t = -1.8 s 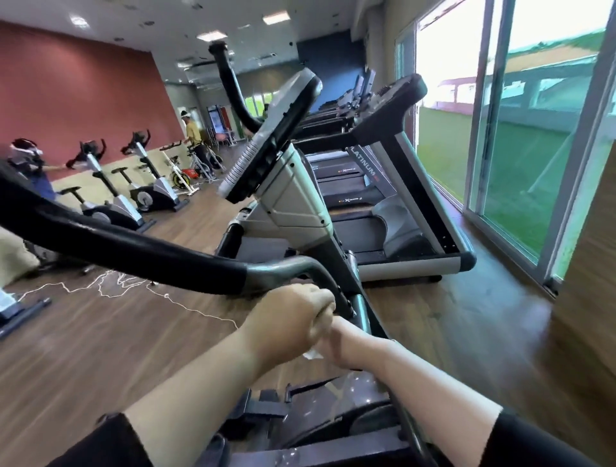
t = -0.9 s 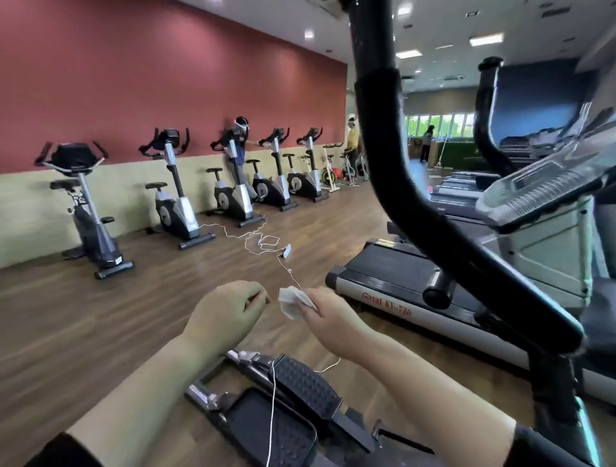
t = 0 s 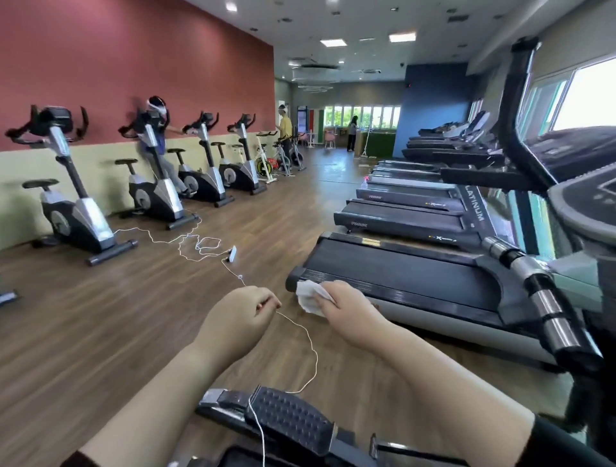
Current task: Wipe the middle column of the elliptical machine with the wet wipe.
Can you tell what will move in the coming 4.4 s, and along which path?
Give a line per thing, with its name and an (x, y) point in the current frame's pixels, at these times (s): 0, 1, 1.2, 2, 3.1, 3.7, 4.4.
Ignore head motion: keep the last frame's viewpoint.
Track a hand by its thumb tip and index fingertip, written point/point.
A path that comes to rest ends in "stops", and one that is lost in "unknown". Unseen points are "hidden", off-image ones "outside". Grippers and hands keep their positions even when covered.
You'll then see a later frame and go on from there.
white wet wipe: (311, 297) (385, 303) (423, 363) (590, 465) outside outside outside
left hand: (274, 298)/(281, 311) (358, 286)/(361, 297) (388, 332)/(390, 344) (522, 408)/(521, 430) (584, 358)/(588, 325) (586, 354)/(590, 323) (587, 355)/(593, 324)
right hand: (321, 295)/(328, 310) (391, 306)/(382, 322) (432, 368)/(418, 390) outside outside outside outside

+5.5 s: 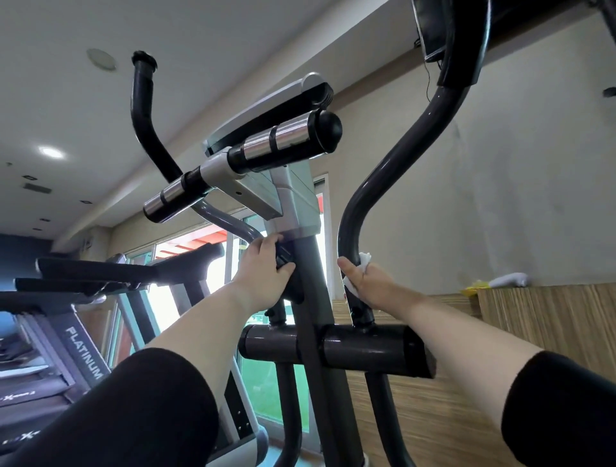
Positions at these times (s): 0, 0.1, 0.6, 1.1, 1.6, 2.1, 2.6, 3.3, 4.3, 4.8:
white wet wipe: (357, 271) (364, 269) (434, 322) (433, 322) (434, 329) (373, 342) (355, 325) (356, 325) (384, 176) (343, 220)
right hand: (337, 259)/(350, 278) (348, 257)/(366, 281) (379, 318)/(382, 328) (371, 325)/(380, 331) (365, 350)/(382, 328) (362, 374)/(333, 342) (285, 350)/(334, 322) (306, 359)/(332, 326) (351, 202)/(347, 195) (326, 262)/(349, 261)

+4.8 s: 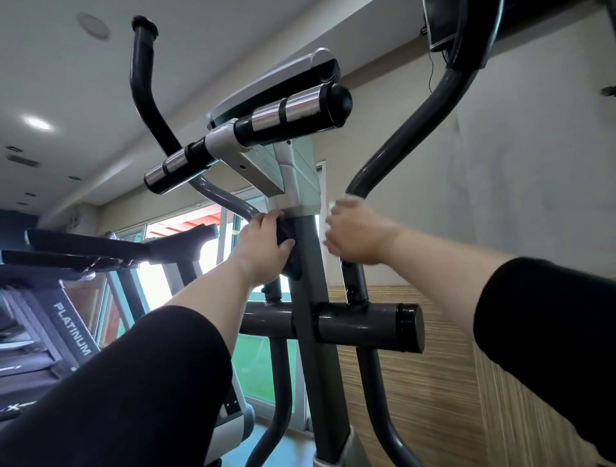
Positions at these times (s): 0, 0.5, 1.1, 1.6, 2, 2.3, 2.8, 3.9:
white wet wipe: (345, 200) (339, 207) hidden hidden hidden (353, 247) hidden (344, 279)
right hand: (326, 240)/(348, 240) (326, 245)/(334, 252) (332, 241)/(337, 241) (315, 254)/(347, 247) (339, 274)/(342, 270) (335, 277)/(341, 262) (336, 287)/(332, 263) (382, 298)/(354, 278)

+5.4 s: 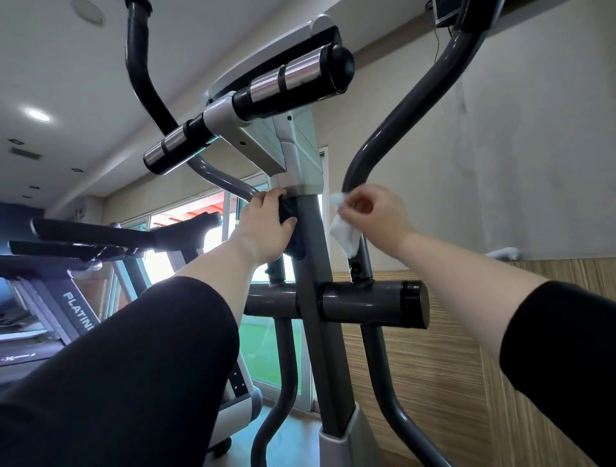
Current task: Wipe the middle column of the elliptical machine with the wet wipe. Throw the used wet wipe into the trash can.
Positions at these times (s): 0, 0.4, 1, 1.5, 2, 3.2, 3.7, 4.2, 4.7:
white wet wipe: (344, 227) (349, 279) (387, 298) (489, 302) (582, 445) outside outside outside outside
left hand: (292, 215)/(282, 189) (291, 216)/(282, 191) (281, 230)/(272, 187) (380, 260)/(359, 230) (548, 420)/(519, 392) outside outside outside outside
right hand: (343, 205)/(348, 206) (351, 254)/(358, 260) (386, 271)/(380, 267) (482, 267)/(477, 266) (562, 393)/(555, 389) outside outside outside outside

